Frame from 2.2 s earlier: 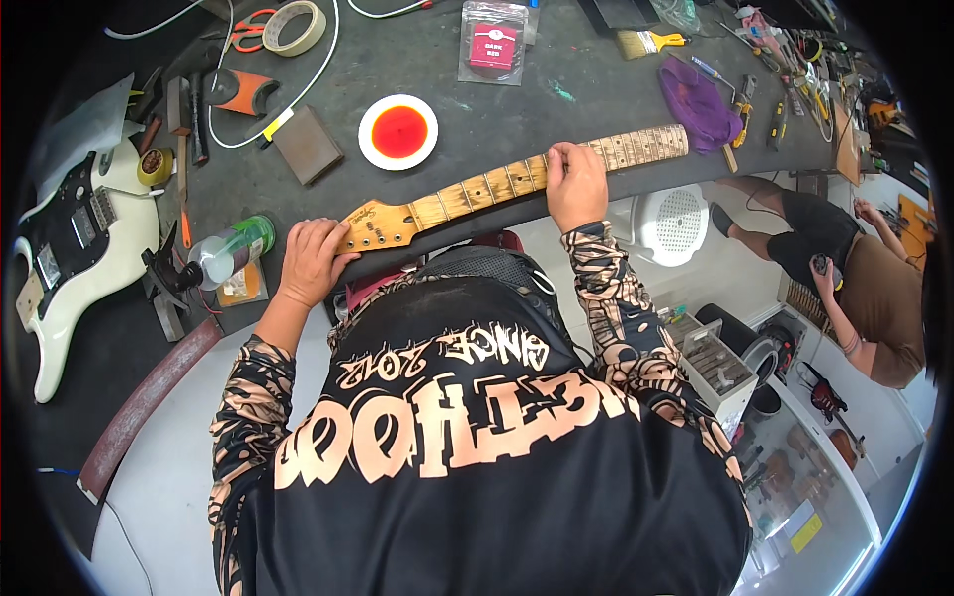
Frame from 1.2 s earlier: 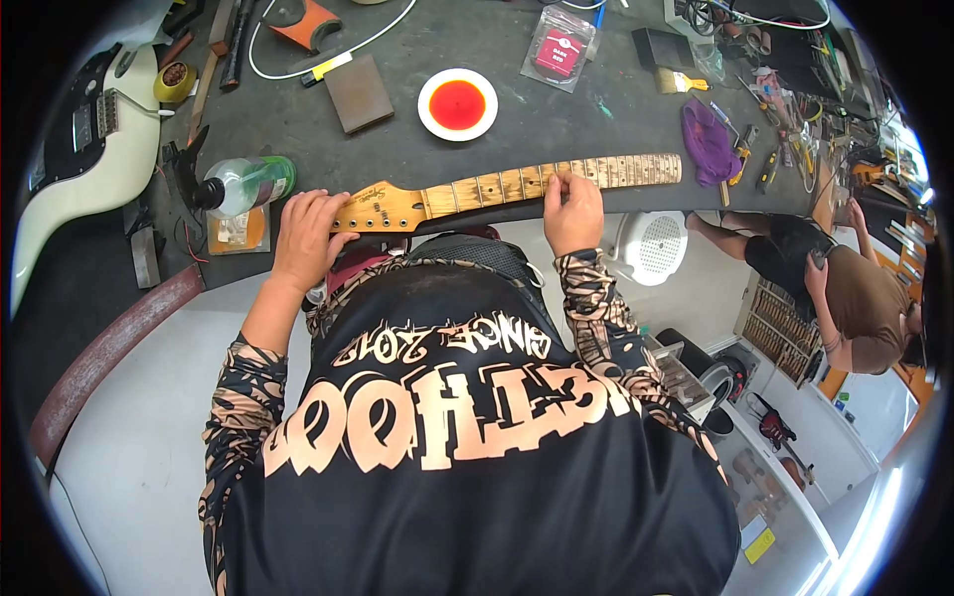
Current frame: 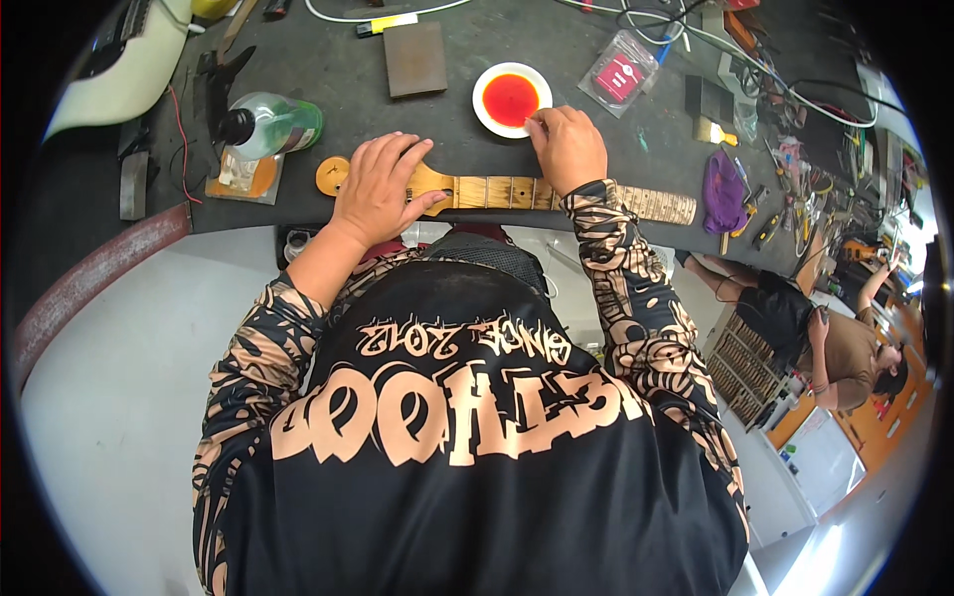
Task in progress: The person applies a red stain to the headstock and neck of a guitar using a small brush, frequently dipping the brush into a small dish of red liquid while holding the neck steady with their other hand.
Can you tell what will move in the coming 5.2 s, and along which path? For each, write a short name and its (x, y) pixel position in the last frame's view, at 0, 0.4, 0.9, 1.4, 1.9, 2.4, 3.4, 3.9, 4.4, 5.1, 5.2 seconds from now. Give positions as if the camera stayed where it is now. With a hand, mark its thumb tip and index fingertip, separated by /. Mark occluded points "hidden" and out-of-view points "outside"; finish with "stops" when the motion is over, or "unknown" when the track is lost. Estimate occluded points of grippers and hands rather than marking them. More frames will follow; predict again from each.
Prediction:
small swab brush: (529, 121) (533, 112) (530, 155) (595, 211) (595, 206) (595, 206) (588, 199) (588, 190) (595, 190) (602, 189) (591, 186)
left hand: (439, 193)/(428, 141) (438, 195)/(429, 142) (425, 197)/(422, 149) (408, 187)/(402, 136) (412, 222)/(406, 163) (411, 226)/(405, 165) (410, 227)/(404, 168) (412, 227)/(403, 165) (413, 226)/(405, 166) (409, 234)/(412, 151) (405, 239)/(414, 153)
right hand: (531, 123)/(539, 120) (542, 117)/(547, 119) (535, 155)/(530, 158) (593, 218)/(596, 217) (593, 213)/(598, 213) (585, 213)/(591, 213) (586, 203)/(591, 204) (585, 196)/(591, 197) (591, 191)/(598, 194) stops

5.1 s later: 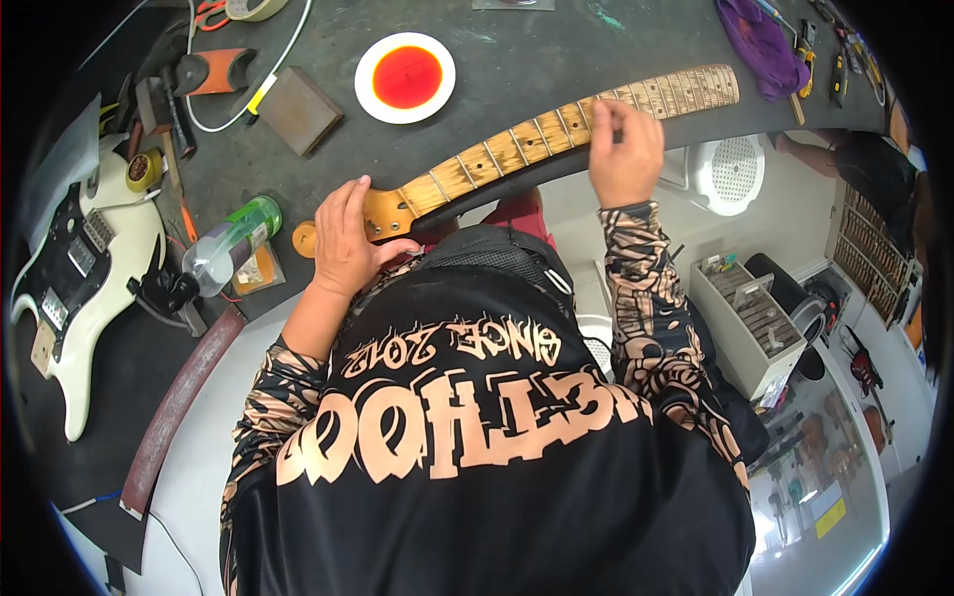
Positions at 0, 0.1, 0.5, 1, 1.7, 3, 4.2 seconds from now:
small swab brush: (598, 100) (582, 103) (631, 113) (611, 114) (601, 88) (603, 115) (612, 115)
left hand: (415, 246)/(366, 177) (414, 253)/(365, 181) (383, 255)/(337, 199) (381, 230)/(348, 188) (382, 230)/(348, 191) (381, 229)/(348, 189) (365, 232)/(334, 195)
right hand: (596, 106)/(602, 108) (586, 107)/(594, 108) (629, 118)/(634, 121) (609, 122)/(615, 123) (598, 91)/(605, 92) (599, 125)/(607, 125) (612, 120)/(618, 118)

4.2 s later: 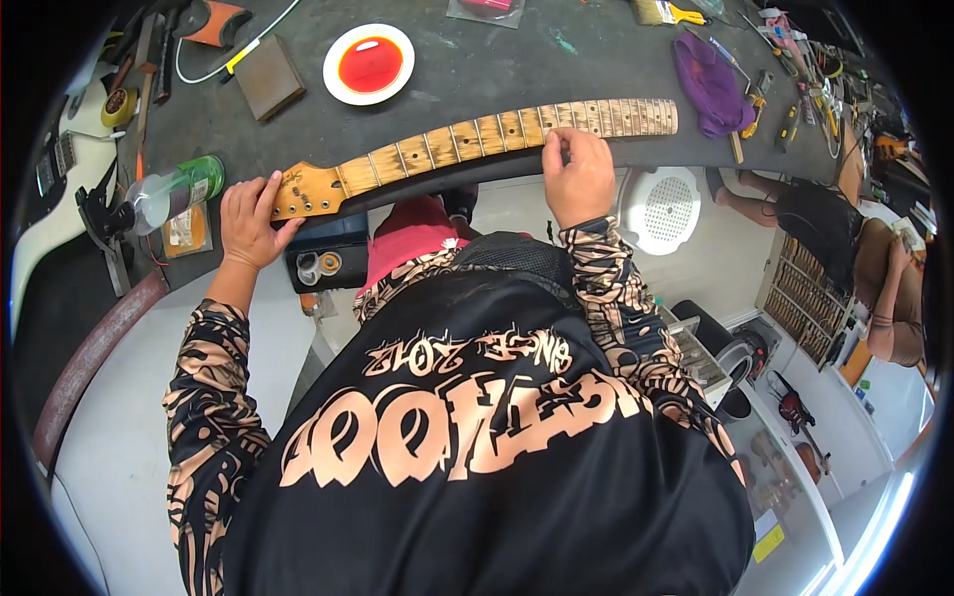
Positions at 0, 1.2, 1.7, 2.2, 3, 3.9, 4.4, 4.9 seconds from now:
small swab brush: (552, 131) (529, 134) (526, 134) (520, 137) (538, 131) (551, 128) (545, 121) (546, 117)
right hand: (551, 136)/(557, 135) (532, 139)/(538, 138) (529, 140)/(536, 140) (516, 144)/(523, 142) (527, 140)/(534, 141) (557, 134)/(562, 133) (553, 126)/(557, 127) (548, 122)/(553, 123)

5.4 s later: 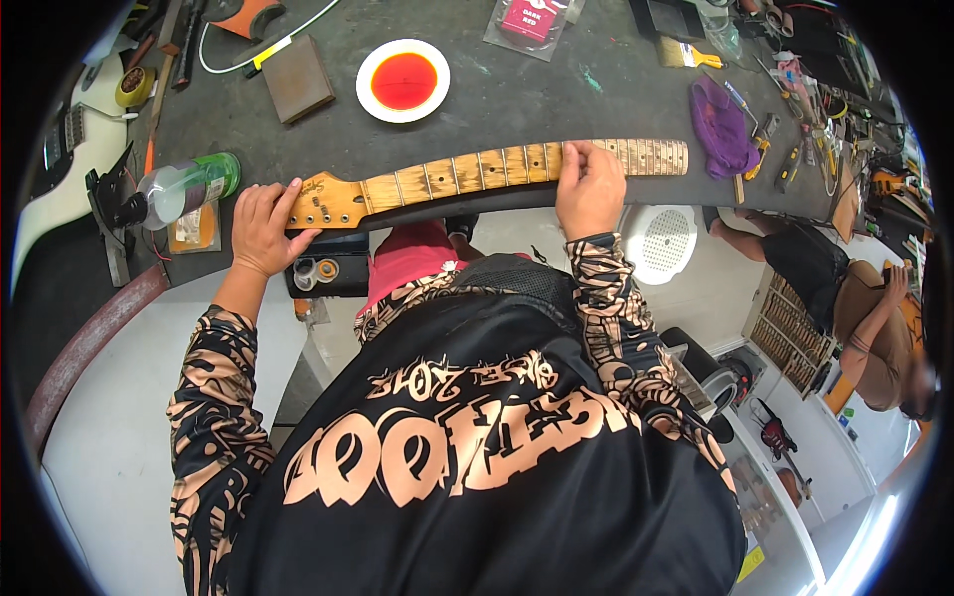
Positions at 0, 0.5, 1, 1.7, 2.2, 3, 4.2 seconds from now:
small swab brush: (568, 143) (575, 139) (564, 161) (568, 147) (580, 154) (588, 160) (569, 169)
right hand: (566, 147)/(572, 149) (575, 144)/(580, 146) (564, 164)/(571, 166) (566, 154)/(574, 153) (577, 163)/(585, 161) (590, 166)/(596, 167) (569, 176)/(576, 177)

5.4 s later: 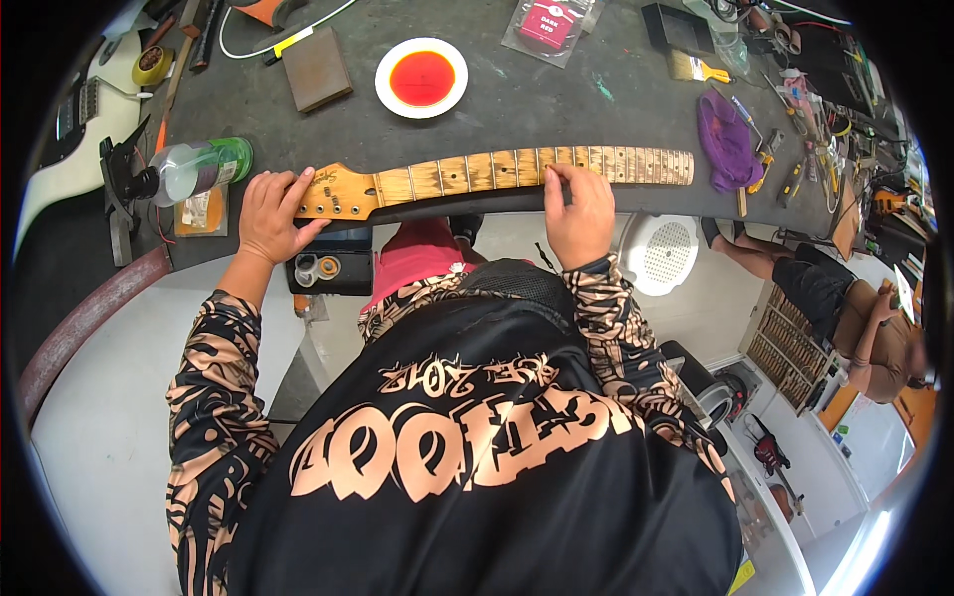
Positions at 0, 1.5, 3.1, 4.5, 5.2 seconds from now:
small swab brush: (550, 165) (592, 162) (593, 152) (597, 163) (605, 156)
right hand: (549, 175)/(556, 170) (591, 171)/(597, 165) (593, 160)/(597, 158) (596, 172)/(601, 168) (604, 160)/(608, 160)

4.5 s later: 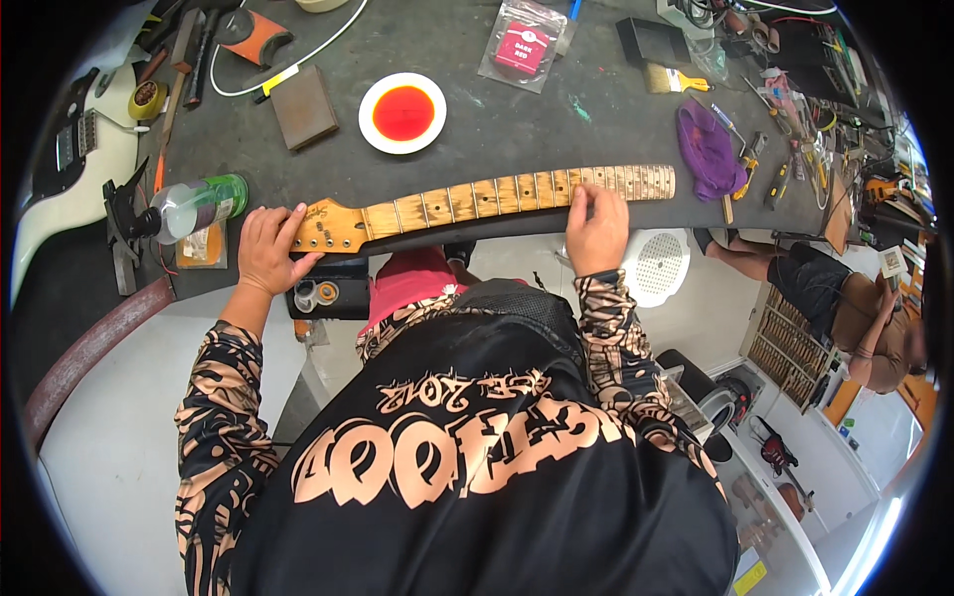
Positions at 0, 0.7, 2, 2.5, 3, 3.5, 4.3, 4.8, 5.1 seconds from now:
small swab brush: (578, 185) (586, 177) (581, 201) (587, 201) (568, 198) (593, 191) (571, 202) (596, 196) (593, 193)
right hand: (577, 194)/(582, 190) (585, 182)/(589, 181) (579, 206)/(584, 206) (584, 208)/(589, 207) (566, 203)/(569, 201) (592, 197)/(595, 193) (573, 207)/(577, 203) (595, 203)/(599, 199) (592, 199)/(596, 197)

